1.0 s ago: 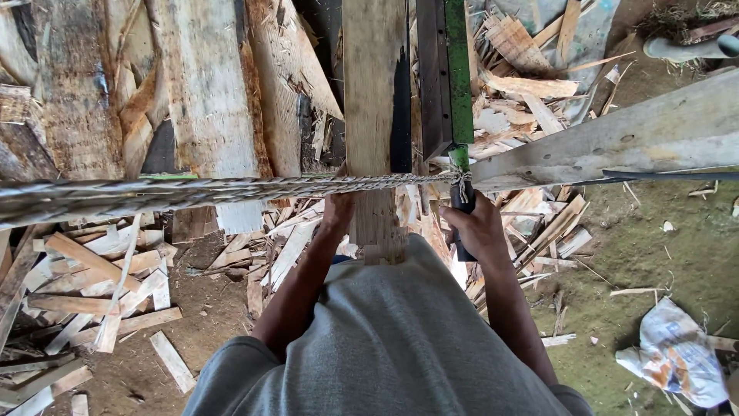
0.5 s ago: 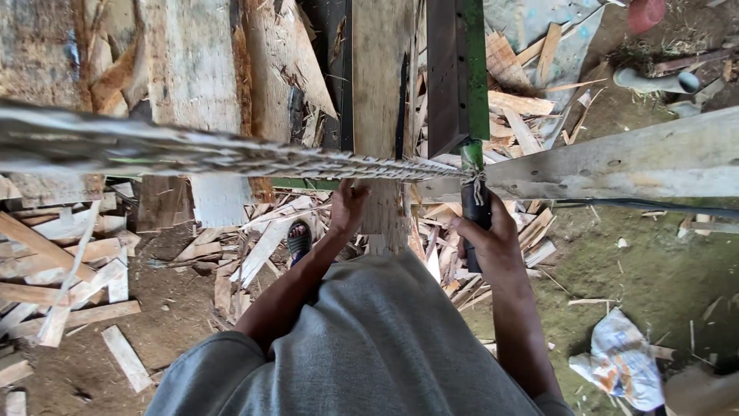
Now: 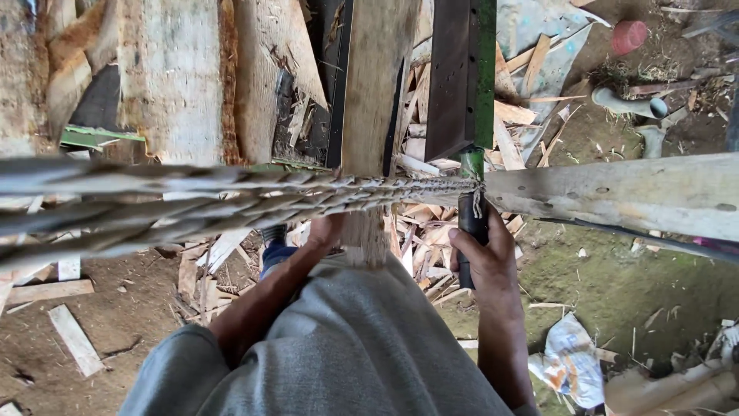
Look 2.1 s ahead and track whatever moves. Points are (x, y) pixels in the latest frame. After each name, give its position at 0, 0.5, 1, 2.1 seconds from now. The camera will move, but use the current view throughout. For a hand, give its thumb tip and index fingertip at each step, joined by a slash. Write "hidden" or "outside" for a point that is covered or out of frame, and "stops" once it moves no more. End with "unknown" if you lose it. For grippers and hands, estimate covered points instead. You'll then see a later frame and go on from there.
long pale wood veneer strip: (372, 121) (376, 114) (372, 90) (379, 76)
left hand: (352, 203)/(348, 188) (356, 188)/(344, 165) (356, 172)/(347, 142) (363, 134)/(355, 101)
right hand: (451, 231)/(462, 208) (441, 230)/(452, 208) (435, 230)/(446, 215) (435, 218)/(446, 205)

